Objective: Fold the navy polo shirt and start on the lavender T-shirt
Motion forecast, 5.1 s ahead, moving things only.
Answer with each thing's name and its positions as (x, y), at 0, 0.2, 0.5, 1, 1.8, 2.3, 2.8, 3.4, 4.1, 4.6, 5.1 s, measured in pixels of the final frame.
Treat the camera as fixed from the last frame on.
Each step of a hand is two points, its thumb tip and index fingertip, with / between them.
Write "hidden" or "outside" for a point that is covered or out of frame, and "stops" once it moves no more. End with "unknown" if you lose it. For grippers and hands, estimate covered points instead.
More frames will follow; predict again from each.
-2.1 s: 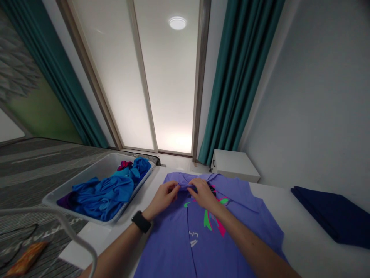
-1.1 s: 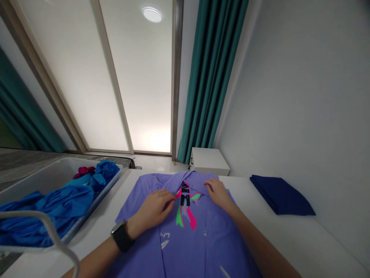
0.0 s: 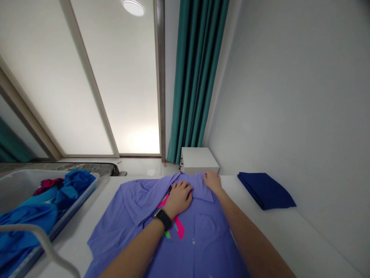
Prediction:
lavender printed T-shirt: (172, 229) (172, 229) (172, 228) (172, 229) (172, 230) (172, 231) (173, 231) (172, 231) (172, 241) (171, 240) (171, 225)
left hand: (191, 194)/(193, 191) (191, 194)/(194, 191) (189, 192)/(191, 191) (189, 191)/(190, 193) (193, 198)/(199, 196) (192, 200)/(196, 201) (196, 191)/(195, 193) (196, 191)/(198, 190) (143, 216)/(142, 214) (134, 188)/(134, 192) (121, 149)/(120, 149)
right hand: (204, 175)/(204, 176) (204, 174)/(203, 174) (202, 188)/(201, 189) (203, 189)/(196, 186) (203, 202)/(202, 204) (201, 205)/(200, 207) (207, 196)/(206, 189) (208, 195)/(209, 198) (210, 197)/(210, 196) (213, 182)/(214, 182) (216, 152)/(218, 150)

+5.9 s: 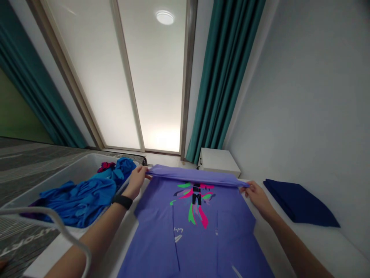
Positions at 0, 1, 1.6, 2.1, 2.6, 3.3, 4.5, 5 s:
lavender printed T-shirt: (195, 222) (195, 222) (195, 209) (195, 208) (195, 210) (195, 221) (193, 216) (195, 217)
left hand: (147, 168)/(149, 172) (151, 182)/(152, 182) (161, 145)/(158, 144) (157, 144)/(156, 142) (162, 147)/(162, 147) (149, 176)/(149, 174) (158, 178)/(166, 176) (155, 169)/(157, 167)
right hand: (244, 188)/(243, 187) (240, 195)/(235, 193) (234, 155)/(234, 153) (236, 160)/(235, 156) (236, 162)/(236, 160) (241, 190)/(239, 189) (169, 158)/(166, 158) (163, 169)/(161, 170)

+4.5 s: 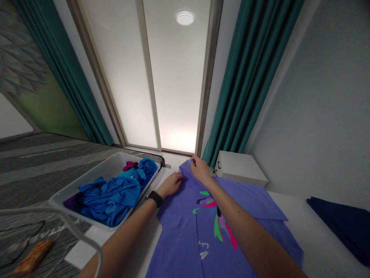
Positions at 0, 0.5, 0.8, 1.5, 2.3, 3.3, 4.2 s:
left hand: (179, 181)/(187, 180) (176, 171)/(178, 169) (178, 169)/(180, 169) (177, 168)/(179, 167) (176, 166)/(177, 168) (174, 193)/(175, 189) (173, 187)/(174, 184)
right hand: (192, 161)/(189, 161) (187, 173)/(184, 174) (181, 188)/(177, 189) (173, 206)/(170, 194) (172, 207)/(169, 193) (243, 209)/(233, 205) (283, 207)/(282, 208)

